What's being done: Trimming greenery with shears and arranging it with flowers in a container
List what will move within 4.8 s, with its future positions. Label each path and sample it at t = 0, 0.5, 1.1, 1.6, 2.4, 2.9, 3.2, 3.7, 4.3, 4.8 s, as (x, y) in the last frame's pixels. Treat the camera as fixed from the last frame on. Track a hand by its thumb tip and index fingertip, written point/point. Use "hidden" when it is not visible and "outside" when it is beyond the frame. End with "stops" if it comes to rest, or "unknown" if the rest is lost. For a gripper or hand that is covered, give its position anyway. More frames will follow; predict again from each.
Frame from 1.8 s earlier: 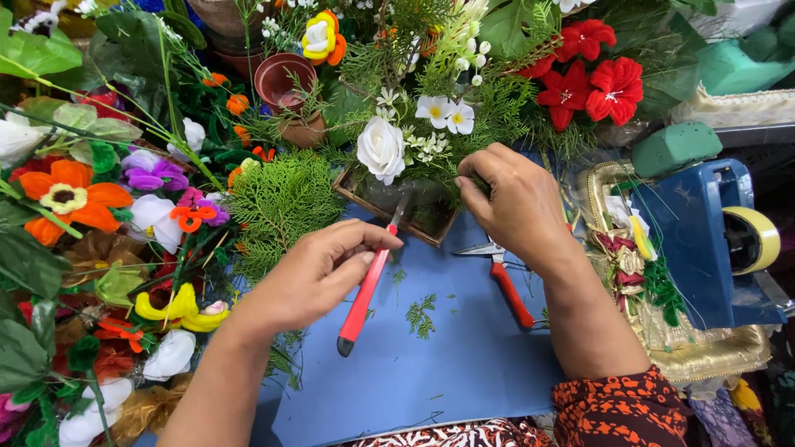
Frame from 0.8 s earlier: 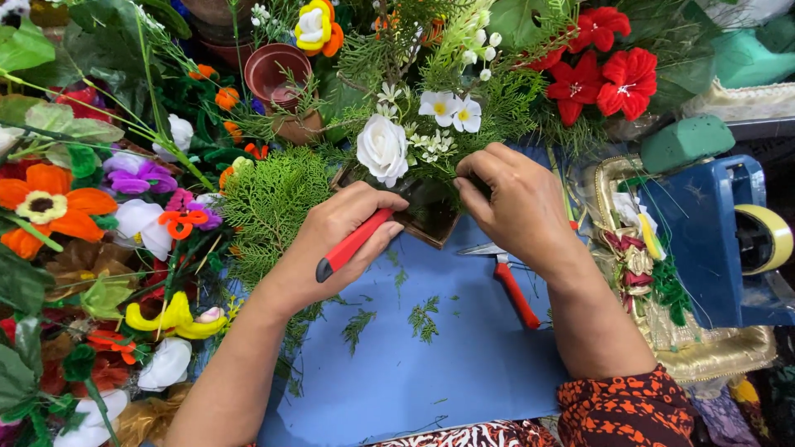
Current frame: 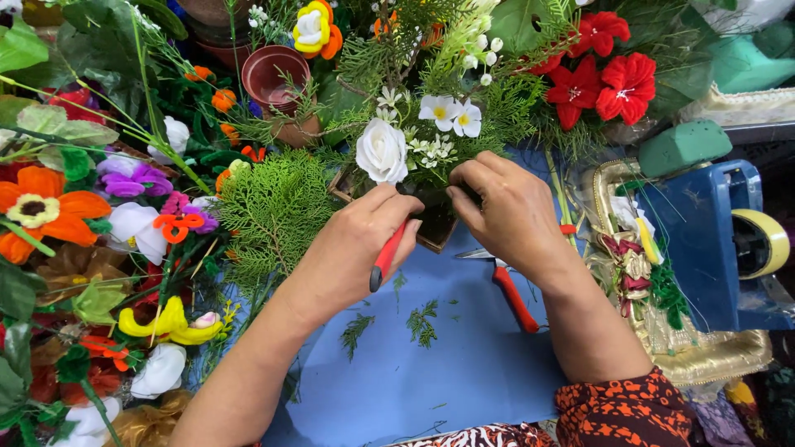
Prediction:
red-handled craft knife: (391, 245) (395, 245) (414, 212) (395, 219) (378, 209) stops
left hand: (415, 223)/(419, 213) (417, 217)/(420, 209) (428, 193)/(429, 195) (419, 204)/(427, 194) (399, 199)/(403, 198) (398, 200)/(396, 199) (397, 201)/(392, 201) (397, 198)/(386, 201) stops
right hand: (450, 190)/(455, 184) (451, 187)/(453, 180) (446, 191)/(460, 193) (448, 187)/(465, 192) (444, 183)/(455, 188) (438, 186)/(444, 185) (433, 187)/(440, 182) (429, 189)/(437, 172) (437, 182)/(450, 175) (435, 187)/(441, 179)

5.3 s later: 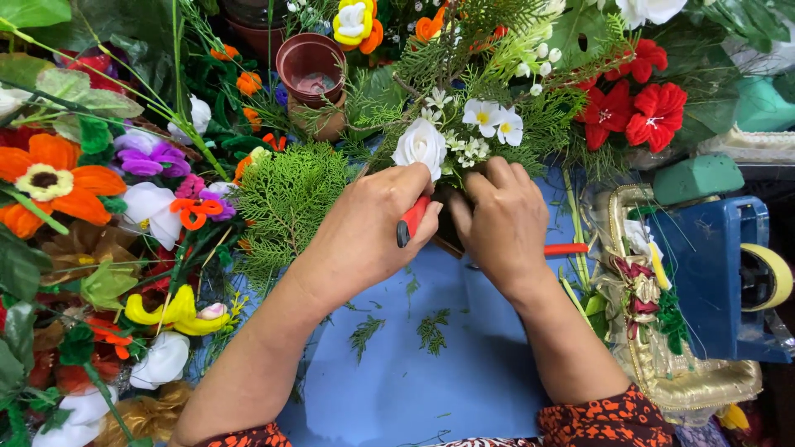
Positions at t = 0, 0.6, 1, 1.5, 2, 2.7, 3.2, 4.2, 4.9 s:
red-handled craft knife: (416, 215) (417, 213) (418, 214) (415, 212) (412, 211) (410, 212) (407, 211) (368, 239) (367, 257)
left hand: (435, 202)/(420, 205) (434, 202)/(421, 205) (434, 204)/(421, 205) (432, 203)/(417, 206) (430, 200)/(414, 203) (429, 201)/(413, 205) (428, 198)/(413, 203) (401, 232)/(386, 229) (406, 257)/(411, 225)
right hand: (460, 195)/(472, 192) (458, 193)/(471, 185) (456, 194)/(467, 188) (459, 192)/(471, 186) (454, 191)/(464, 184) (457, 189)/(469, 185) (451, 190)/(459, 181) (522, 180)/(508, 170) (608, 184)/(572, 172)

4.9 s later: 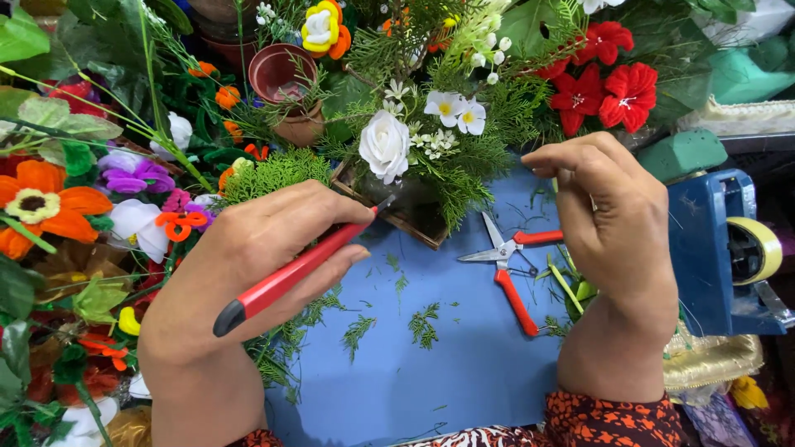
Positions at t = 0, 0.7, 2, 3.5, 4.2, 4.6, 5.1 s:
red-handled craft knife: (320, 253) (309, 243) (391, 324) stops
red-handled pruning shears: (506, 256) (506, 256) (493, 267) (573, 209) (480, 283) (484, 279) (486, 280)
fan-shaped green cypress sprig: (278, 173) (278, 173) (278, 173) (240, 195) (295, 215) (290, 230) (290, 230)
left hand: (363, 251)/(367, 220) (348, 236)/(348, 218) (335, 278)/(339, 268) (244, 238)/(226, 212) (287, 255)/(257, 225) (361, 262)/(351, 230) (448, 227)/(473, 209)
right hand: (565, 168)/(529, 159) (460, 245)/(452, 214) (490, 273)/(487, 244) (558, 223)/(562, 200) (491, 308)/(469, 264) (475, 307)/(474, 261) (496, 226)/(511, 197)

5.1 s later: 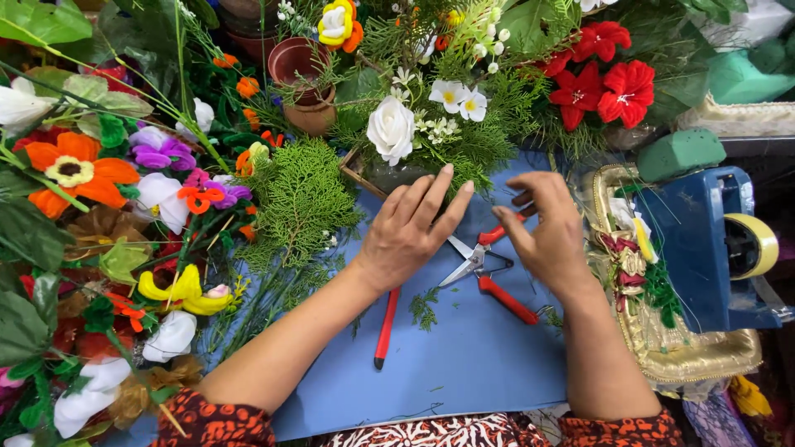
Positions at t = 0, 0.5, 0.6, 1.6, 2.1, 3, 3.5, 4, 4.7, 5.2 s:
left hand: (446, 204)/(470, 186) (447, 203)/(449, 198) (444, 205)/(444, 200) (444, 211)/(433, 201) (447, 218)/(436, 197) (448, 230)/(446, 190) (424, 220)/(421, 178) (351, 215)/(342, 190) (285, 194)/(282, 178) (311, 219)/(284, 203)
right hand: (494, 210)/(508, 182) (477, 181)/(476, 174) (481, 177)/(479, 173) (474, 172)/(461, 164) (460, 189)/(454, 156) (464, 197)/(458, 163) (514, 181)/(507, 150) (437, 214)/(437, 171) (441, 204)/(442, 160) (439, 205)/(437, 167)

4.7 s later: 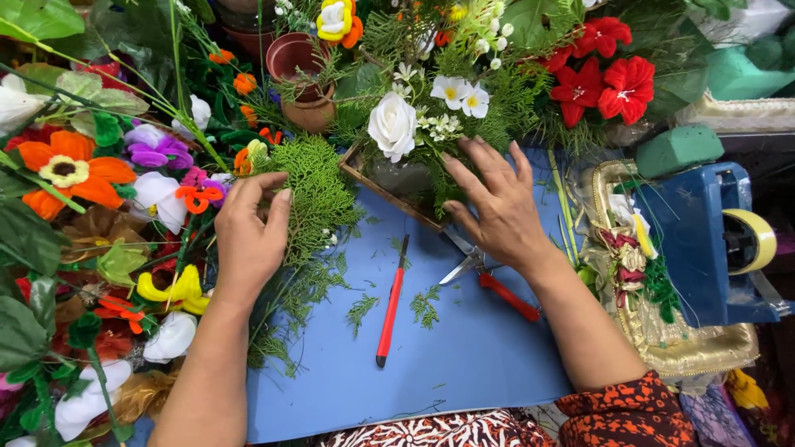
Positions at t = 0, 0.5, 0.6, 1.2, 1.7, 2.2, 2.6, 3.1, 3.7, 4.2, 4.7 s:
red-handled pruning shears: (479, 261) (479, 261) (479, 261) (479, 261) (476, 257) (477, 262) (487, 273) (367, 254) (373, 253) (367, 255) (366, 247)
fan-shaped green cypress sprig: (308, 192) (304, 184) (308, 182) (303, 187) (279, 175) (271, 182) (270, 179) (254, 182) (256, 175) (264, 176) (279, 174)
left hand: (284, 193)/(281, 177) (311, 218)/(282, 202) (312, 220)/(286, 199) (281, 193)/(268, 189) (246, 186)/(237, 181) (248, 188)/(233, 168) (259, 192)/(247, 176) (267, 184)/(259, 177) (249, 186)/(247, 178) (265, 190)/(260, 170) (273, 199)/(270, 183)
right hand: (443, 202)/(443, 158) (441, 202)/(439, 164) (462, 196)/(460, 157) (486, 298)/(492, 224) (490, 295)/(491, 229) (496, 292)/(496, 246) (500, 296)/(488, 258) (380, 278)/(372, 280) (381, 278)/(375, 279) (372, 280)/(375, 284) (367, 272)/(373, 262)

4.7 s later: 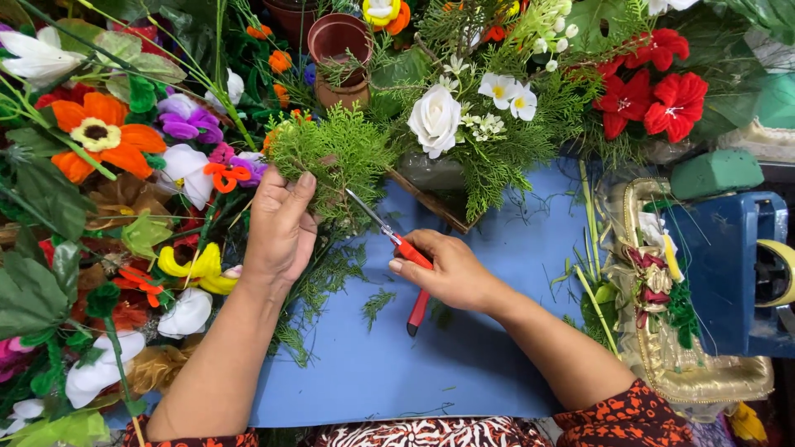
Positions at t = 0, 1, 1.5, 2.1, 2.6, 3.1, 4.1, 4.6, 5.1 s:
red-handled pruning shears: (397, 241) (396, 237) (398, 239) (405, 239) (393, 261) (395, 249) (397, 244) stops
fan-shaped green cypress sprig: (333, 159) (337, 163) (338, 165) (311, 163) (313, 165) (324, 157) (328, 161) (329, 162) (320, 160)
left hand: (303, 182)/(302, 166) (310, 189)/(312, 176) (312, 182)/(315, 167) (279, 174)/(272, 159) (284, 171)/(274, 149) (312, 183)/(300, 161) (312, 186)/(307, 178) (315, 179)/(308, 179) (303, 181)/(299, 171)
right hand: (394, 266)/(399, 256) (397, 262)/(409, 241) (398, 263)/(408, 251) (403, 264)/(404, 256) (394, 291)/(396, 271) (396, 272)/(394, 282) (391, 268)/(401, 269) (392, 265)/(403, 270) (397, 265)/(410, 275)

